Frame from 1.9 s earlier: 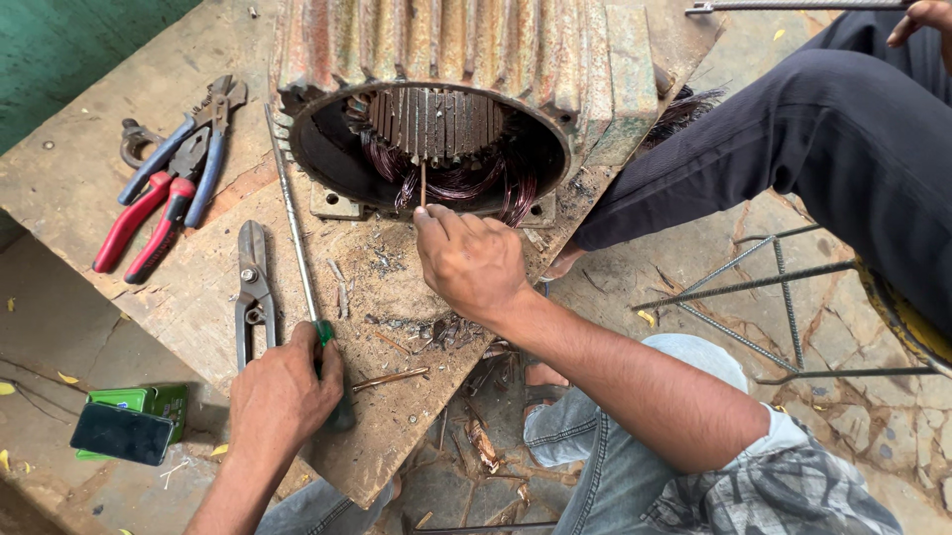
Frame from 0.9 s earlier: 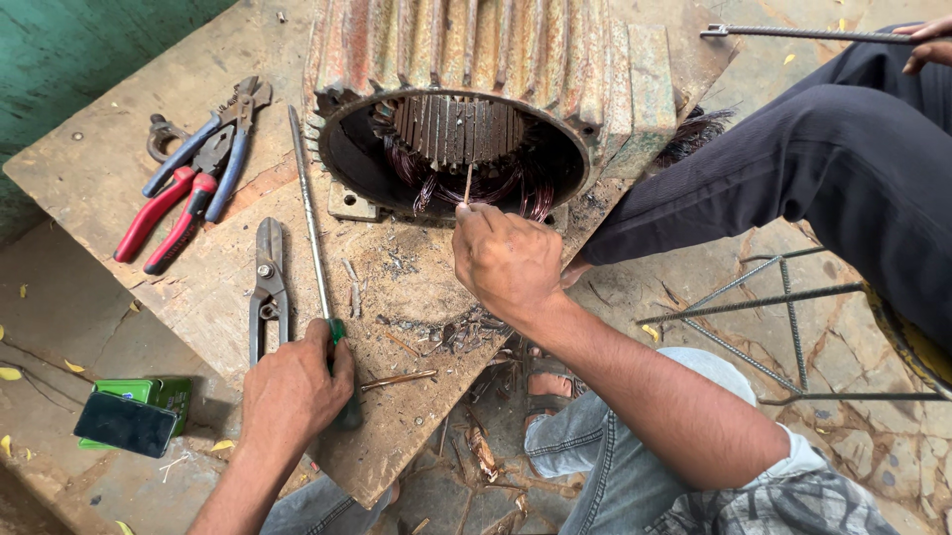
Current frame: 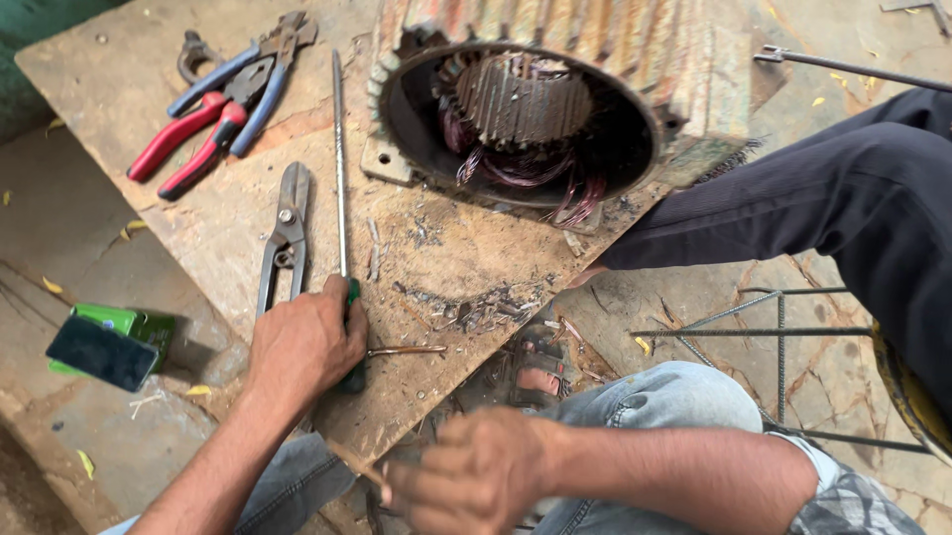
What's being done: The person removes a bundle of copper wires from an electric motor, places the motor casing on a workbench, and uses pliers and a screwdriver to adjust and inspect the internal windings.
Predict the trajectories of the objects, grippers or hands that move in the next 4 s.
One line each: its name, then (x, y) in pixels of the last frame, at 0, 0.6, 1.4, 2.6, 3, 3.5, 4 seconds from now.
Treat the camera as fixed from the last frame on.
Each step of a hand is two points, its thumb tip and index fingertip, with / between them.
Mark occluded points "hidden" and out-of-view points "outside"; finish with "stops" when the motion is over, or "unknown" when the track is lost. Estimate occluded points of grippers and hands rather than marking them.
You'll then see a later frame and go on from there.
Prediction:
thin wooden stick: (355, 464) (377, 493) (374, 479) stops
right hand: (424, 507)/(409, 483) (426, 533)/(421, 511) (430, 517)/(423, 497) stops

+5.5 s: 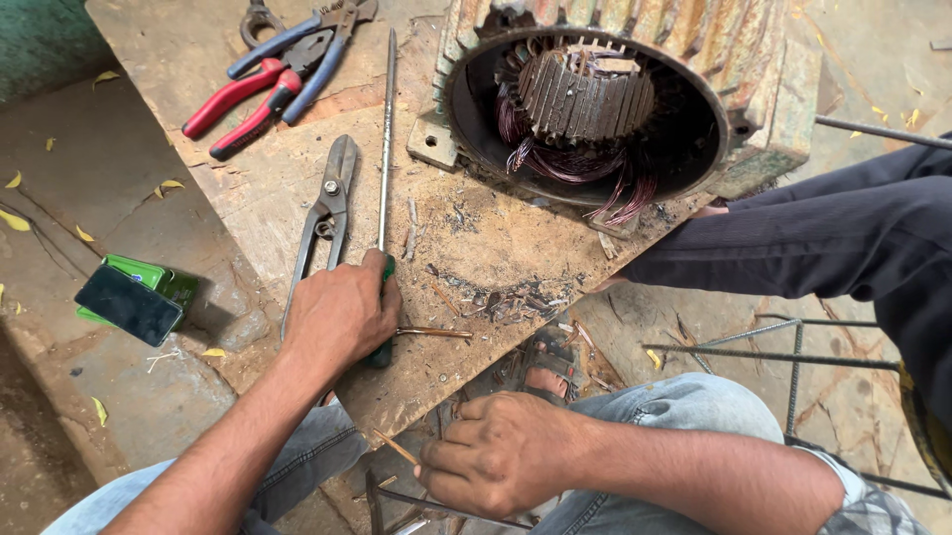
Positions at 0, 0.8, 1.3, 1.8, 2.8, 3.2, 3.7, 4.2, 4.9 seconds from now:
thin wooden stick: (399, 449) hidden hidden (491, 300) hidden hidden (496, 280) (498, 278) (499, 271)
right hand: (453, 493)/(430, 467) (500, 279)/(496, 269) (522, 298)/(528, 292) (508, 304)/(513, 296) (500, 290)/(504, 283) (504, 288)/(513, 282) (518, 274)/(525, 268) (517, 271)/(529, 270) (503, 285)/(514, 279)

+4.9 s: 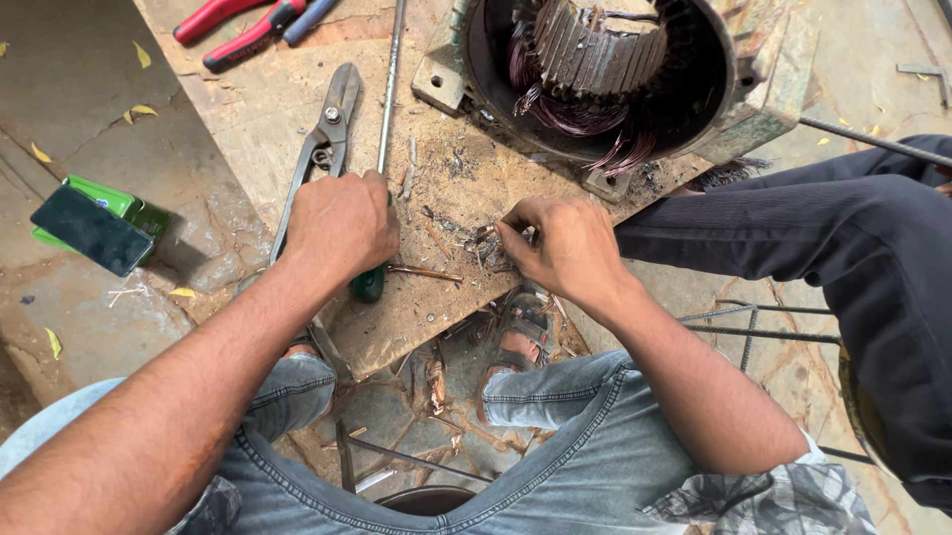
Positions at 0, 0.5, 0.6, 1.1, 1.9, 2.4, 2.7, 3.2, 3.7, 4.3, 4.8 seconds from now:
long green-handled screwdriver: (384, 141) (384, 141) (384, 141) (384, 141) (384, 141) (384, 141) (384, 141) (384, 141) (384, 141) (385, 134) (429, 177)
thin wooden stick: (502, 218) (504, 212) (504, 212) hidden hidden (473, 342) hidden hidden hidden hidden hidden
left hand: (383, 213)/(363, 204) (384, 213)/(365, 204) (385, 214)/(365, 205) (385, 215)/(367, 205) (392, 206)/(366, 197) (392, 209)/(366, 198) (393, 205)/(368, 196) (390, 205)/(366, 195) (394, 209)/(367, 198) (405, 200)/(363, 208) (469, 291)/(458, 301)
right hand: (505, 230)/(515, 228) (511, 216)/(531, 222) (511, 216)/(529, 222) (511, 211)/(525, 227) (499, 239)/(504, 235) (485, 324)/(484, 316) (484, 289)/(488, 275) (540, 158)/(527, 165) (571, 115)/(534, 131) (573, 122)/(529, 132) (652, 177)/(628, 172)

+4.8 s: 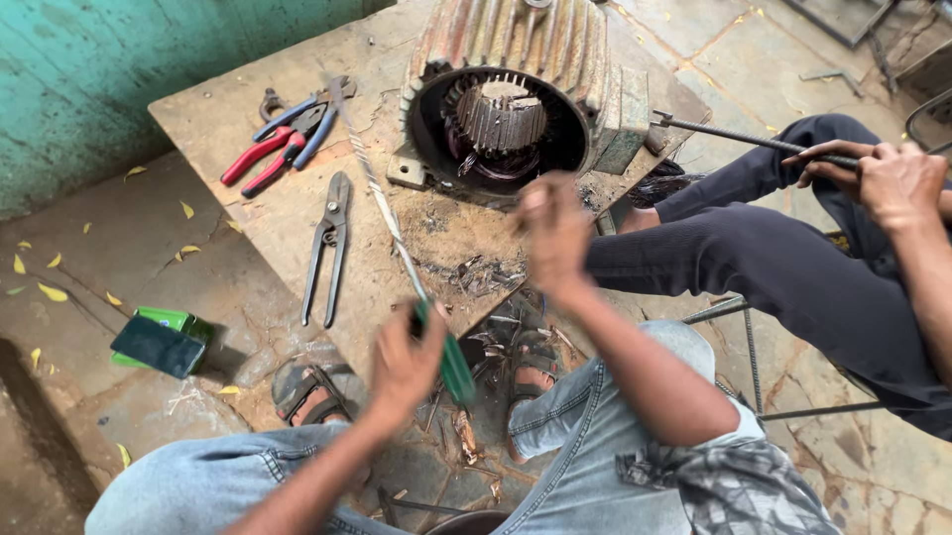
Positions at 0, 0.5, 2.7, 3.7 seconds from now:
long green-handled screwdriver: (396, 238) (515, 292) (540, 263) (533, 240)
left hand: (437, 311)/(435, 325) (518, 389)/(516, 386) (549, 336)/(541, 347) (541, 276)/(569, 306)
right hand: (538, 188)/(528, 191) outside (552, 18)/(559, 27) (547, 13)/(556, 18)

